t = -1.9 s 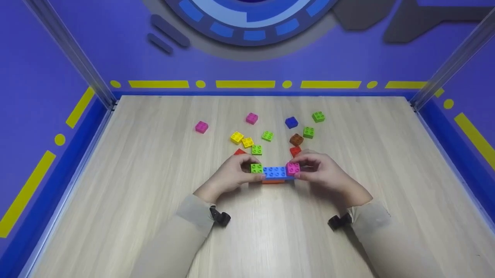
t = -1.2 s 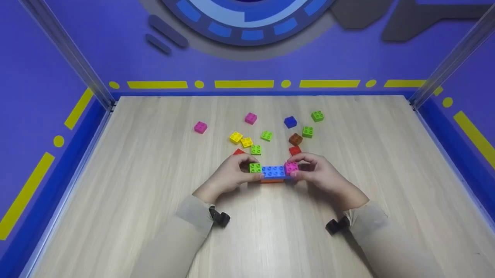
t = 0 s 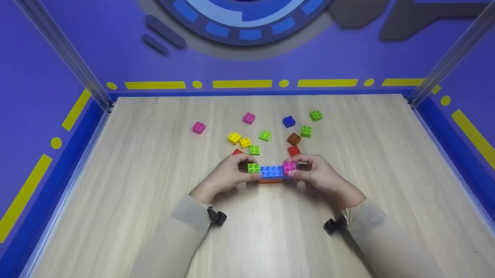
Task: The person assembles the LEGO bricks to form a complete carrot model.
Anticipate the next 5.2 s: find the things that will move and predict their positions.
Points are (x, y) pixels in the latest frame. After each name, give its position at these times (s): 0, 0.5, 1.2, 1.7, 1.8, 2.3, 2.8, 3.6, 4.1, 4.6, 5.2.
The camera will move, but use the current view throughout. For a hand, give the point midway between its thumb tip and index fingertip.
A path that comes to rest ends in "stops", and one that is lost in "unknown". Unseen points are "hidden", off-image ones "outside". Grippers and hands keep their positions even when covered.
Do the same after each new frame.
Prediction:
pink square brick: (199, 127) (199, 127) (198, 127) (198, 126) (199, 126) (209, 128) (218, 133) (251, 149) (262, 160) (265, 164) (264, 166)
left hand: (262, 172) (224, 132) (200, 127) (201, 128) (202, 128) (213, 130) (224, 136) (255, 153) (266, 165) (268, 168) (267, 171)

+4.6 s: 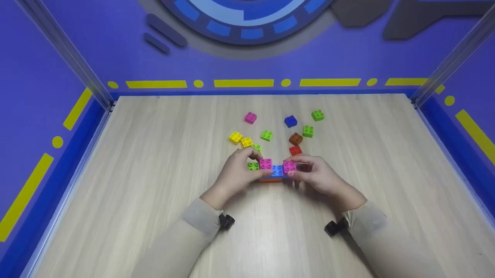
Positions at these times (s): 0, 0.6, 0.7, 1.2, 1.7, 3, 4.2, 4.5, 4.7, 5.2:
green square brick: (308, 131) (308, 131) (308, 131) (308, 131) (308, 131) (308, 131) (304, 136) (295, 142) (291, 145) (282, 156)
right hand: (289, 172) (289, 172) (289, 171) (289, 171) (288, 171) (315, 132) (307, 140) (298, 145) (293, 149) (283, 158)

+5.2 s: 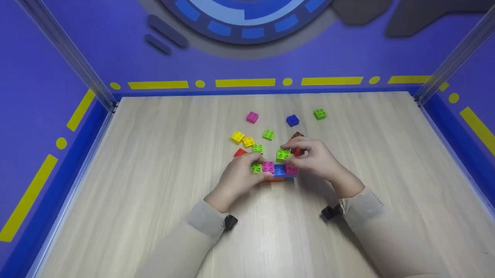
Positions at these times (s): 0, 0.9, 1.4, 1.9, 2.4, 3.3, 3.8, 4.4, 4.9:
green square brick: (284, 155) (280, 165) stops
left hand: (271, 171) (272, 173) (271, 172) (272, 172) (273, 172) (241, 140) (240, 137) (239, 138) (237, 140)
right hand: (285, 158) (281, 168) stops

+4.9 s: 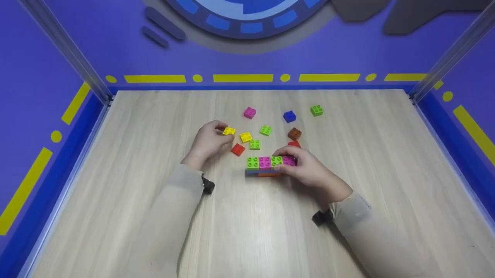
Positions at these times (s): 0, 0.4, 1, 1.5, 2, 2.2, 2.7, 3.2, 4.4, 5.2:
yellow square brick: (229, 131) (225, 135) (244, 143) (256, 151) (259, 155) stops
left hand: (234, 135) (230, 138) (249, 147) (263, 156) (265, 161) stops
right hand: (276, 164) (276, 165) (276, 164) (276, 165) (276, 165) (276, 165) (277, 165) (277, 166) (293, 142) (323, 114)

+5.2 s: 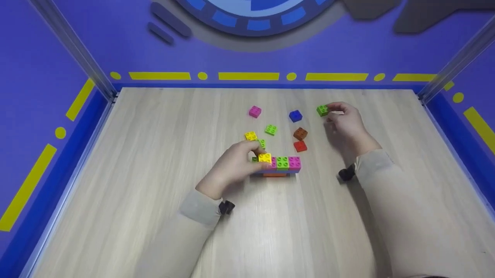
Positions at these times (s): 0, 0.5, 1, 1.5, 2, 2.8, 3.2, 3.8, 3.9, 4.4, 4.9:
green square brick: (323, 110) (322, 111) (323, 114) (323, 118) (312, 129) (291, 158) stops
right hand: (329, 114) (325, 113) (327, 117) (327, 122) (314, 133) (295, 161) (292, 163) stops

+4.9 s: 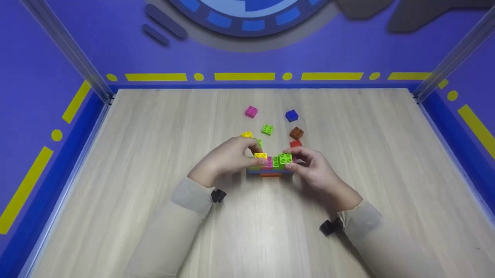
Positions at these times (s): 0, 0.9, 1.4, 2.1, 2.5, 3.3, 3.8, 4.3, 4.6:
brown square brick: (296, 133) (296, 133) (296, 133) (296, 133) (290, 125) (272, 123) (269, 140) (273, 153) (272, 156)
left hand: (267, 160) (287, 133) (295, 130) (296, 135) (291, 129) (274, 128) (270, 146) (275, 158) (275, 161)

